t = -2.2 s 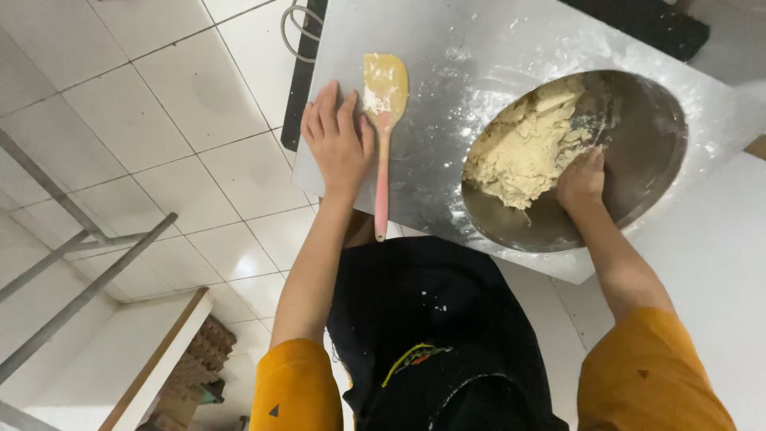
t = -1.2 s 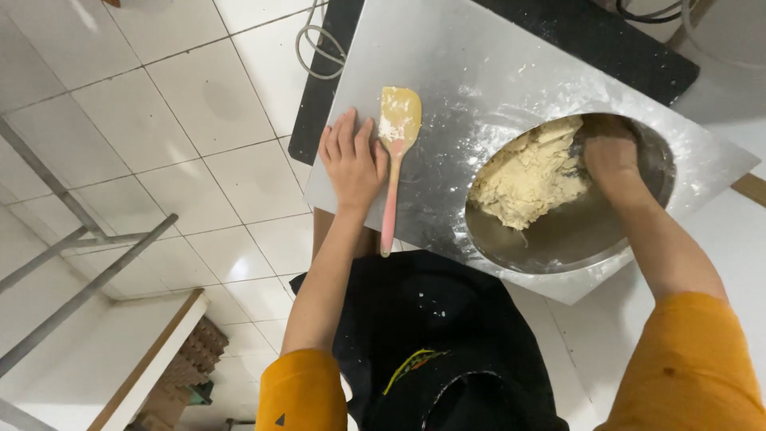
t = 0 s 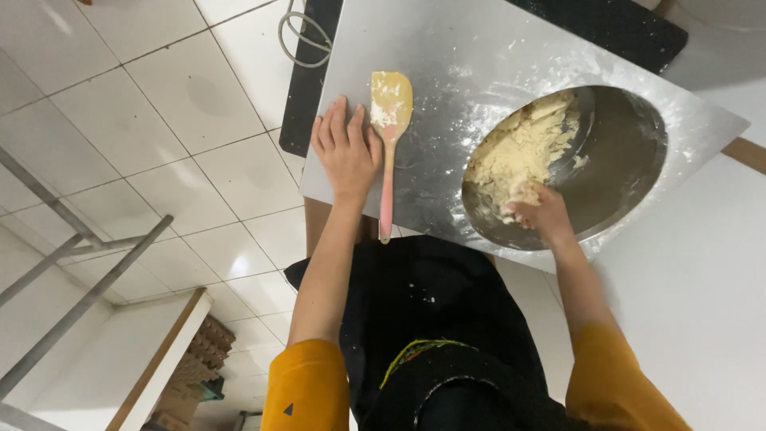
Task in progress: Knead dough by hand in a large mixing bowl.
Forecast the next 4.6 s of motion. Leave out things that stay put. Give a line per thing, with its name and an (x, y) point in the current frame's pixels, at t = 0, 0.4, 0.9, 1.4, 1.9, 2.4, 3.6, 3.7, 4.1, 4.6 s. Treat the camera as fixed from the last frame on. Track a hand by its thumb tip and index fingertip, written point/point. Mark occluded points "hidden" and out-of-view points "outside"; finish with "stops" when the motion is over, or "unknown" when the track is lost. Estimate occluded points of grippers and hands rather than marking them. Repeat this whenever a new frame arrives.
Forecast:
large mass of pale yellow dough: (521, 151) (521, 151) (527, 145) (519, 146) (535, 128) (527, 125) (524, 153) (521, 151) (530, 145) (530, 143)
left hand: (366, 128)/(358, 109) (367, 127)/(360, 107) (359, 126)/(350, 106) (360, 111)/(350, 89) (361, 108)/(351, 87) (359, 109)/(349, 88) (363, 126)/(352, 107) (363, 125)/(352, 107) (364, 126)/(354, 108) (362, 116)/(352, 96)
right hand: (507, 210)/(508, 201) (519, 162)/(526, 144) (485, 145)/(487, 150) (584, 54)/(569, 63) (491, 135)/(500, 141) (477, 163)/(480, 152) (507, 211)/(511, 202) (505, 202)/(507, 195) (478, 188)/(479, 184) (491, 187)/(490, 181)

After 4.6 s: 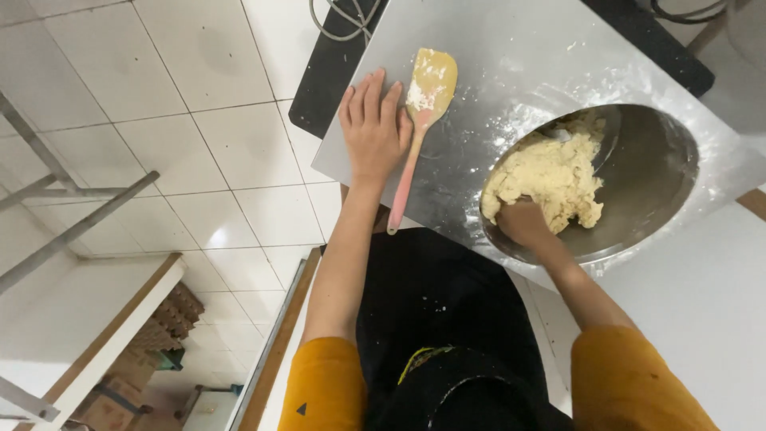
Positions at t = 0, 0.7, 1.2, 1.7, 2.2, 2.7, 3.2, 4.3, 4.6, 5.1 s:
large mass of pale yellow dough: (546, 177) (556, 185) (566, 181) (557, 175) (558, 188) (548, 183) (548, 191) (549, 180) (547, 183) (552, 175)
left hand: (399, 108)/(396, 85) (403, 105)/(399, 82) (396, 109)/(393, 84) (397, 99)/(394, 75) (396, 100)/(394, 76) (389, 96)/(388, 74) (391, 93)/(391, 69) (387, 94)/(385, 69) (384, 101)/(381, 77) (383, 104)/(380, 80)
right hand: (497, 211)/(496, 204) (489, 190)/(498, 193) (537, 217)/(545, 223) (524, 195)/(524, 184) (516, 217)/(544, 226) (575, 172)/(595, 150) (566, 127)/(571, 132) (601, 164)/(602, 150) (584, 143)/(580, 132) (464, 201)/(493, 200)

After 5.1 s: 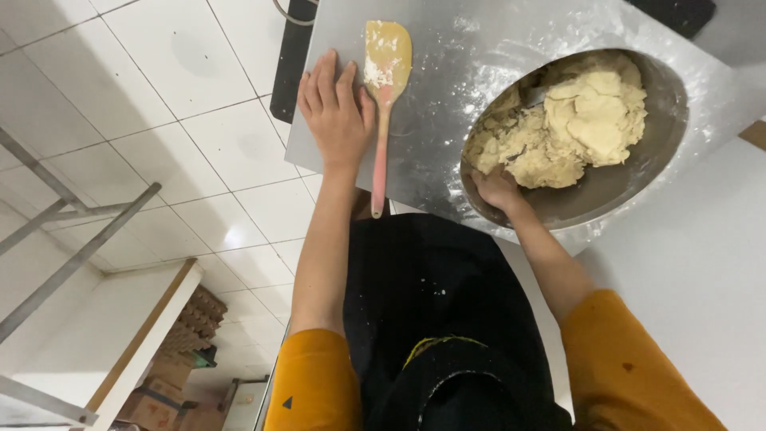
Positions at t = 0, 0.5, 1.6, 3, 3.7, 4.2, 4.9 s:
large mass of pale yellow dough: (563, 123) (571, 127) (574, 126) (576, 126) (588, 117) (578, 118) (580, 109)
left hand: (359, 90)/(350, 65) (358, 91)/(349, 68) (356, 85)/(346, 61) (363, 78)/(354, 54) (363, 71)/(354, 45) (364, 61)/(354, 34) (366, 53)/(357, 25)
right hand: (473, 170)/(504, 162) (476, 151)/(484, 138) (495, 184)/(482, 167) (472, 157)/(471, 155) (496, 118)/(526, 95) (477, 129)/(488, 109) (596, 140)/(624, 110)

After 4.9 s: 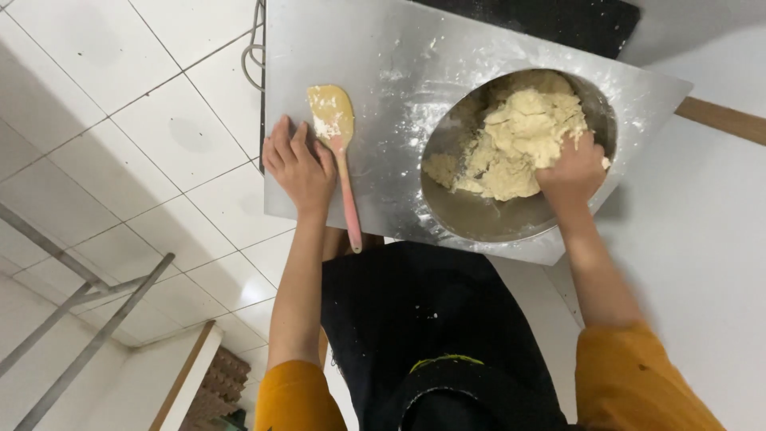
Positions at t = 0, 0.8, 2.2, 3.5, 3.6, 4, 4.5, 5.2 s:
large mass of pale yellow dough: (524, 139) (507, 134) (520, 140) (502, 147) (499, 145) (486, 130) (486, 147) (499, 135)
left hand: (315, 143)/(302, 125) (306, 139)/(293, 122) (317, 152)/(304, 135) (319, 150)/(305, 133) (317, 149)/(304, 131) (316, 148)/(302, 130) (322, 153)/(308, 135) (324, 154)/(312, 137)
right hand: (546, 163)/(563, 134) (526, 151)/(534, 160) (523, 150)/(559, 116) (551, 144)/(561, 127) (544, 129)/(530, 135) (467, 156)/(498, 138) (480, 121)/(493, 102) (484, 193)/(501, 162)

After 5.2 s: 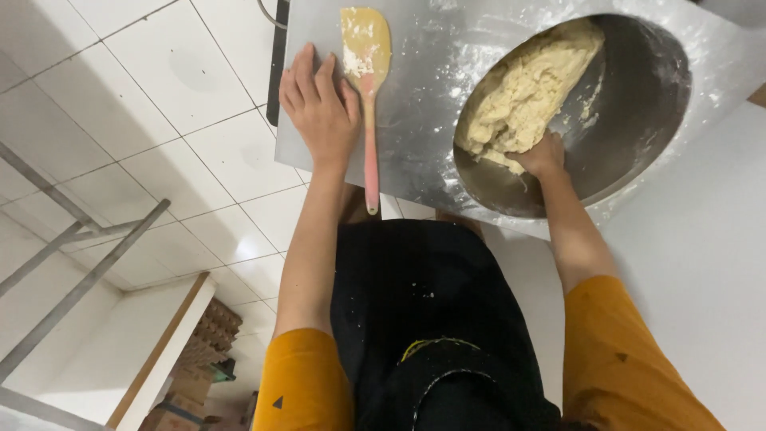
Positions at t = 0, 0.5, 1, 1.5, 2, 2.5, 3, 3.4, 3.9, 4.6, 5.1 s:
large mass of pale yellow dough: (527, 96) (526, 95) (516, 90) (533, 83) (538, 87) (527, 71) (530, 67) (530, 55) (530, 66) (543, 62) (547, 84)
left hand: (340, 82)/(328, 58) (338, 75)/(323, 50) (337, 80)/(324, 57) (336, 75)/(321, 51) (334, 68)/(321, 45) (326, 65)/(313, 41) (323, 63)/(309, 39) (320, 61)/(305, 38) (322, 67)/(308, 45) (328, 58)/(317, 34) (329, 67)/(318, 44)
right hand: (502, 159)/(523, 127) (498, 170)/(504, 159) (514, 77)/(533, 46) (482, 149)/(490, 131) (470, 104)/(461, 104) (497, 116)/(500, 86) (537, 23)/(554, 30) (545, 60)/(557, 37) (516, 71)/(523, 78) (513, 85)/(518, 81) (453, 142)/(451, 123)

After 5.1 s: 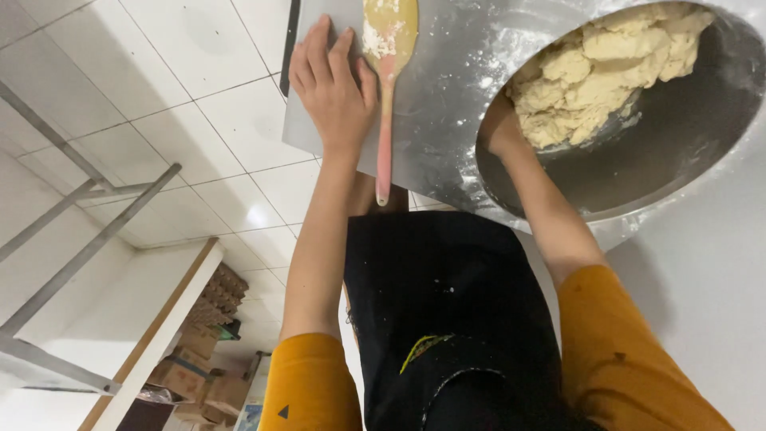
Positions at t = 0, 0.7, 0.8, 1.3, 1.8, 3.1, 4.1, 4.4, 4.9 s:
large mass of pale yellow dough: (601, 74) (593, 70) (597, 72) (610, 36) (621, 41) (569, 37) (498, 315) stops
yellow spatula with pink handle: (388, 81) (388, 81) (388, 81) (388, 81) (388, 81) (354, 28) (318, 252) (315, 268) (333, 272)
left hand: (357, 59)/(345, 32) (351, 56)/(337, 29) (351, 62)/(339, 34) (348, 46)/(333, 16) (348, 36)/(333, 4) (374, 110)/(356, 115) (353, 274)/(344, 270) (349, 282)/(342, 277) (361, 284)/(353, 278)
right hand: (483, 133)/(483, 111) (480, 123)/(499, 103) (479, 105)/(490, 97) (599, 72)/(591, 87) (616, 65)/(616, 76) outside outside outside outside

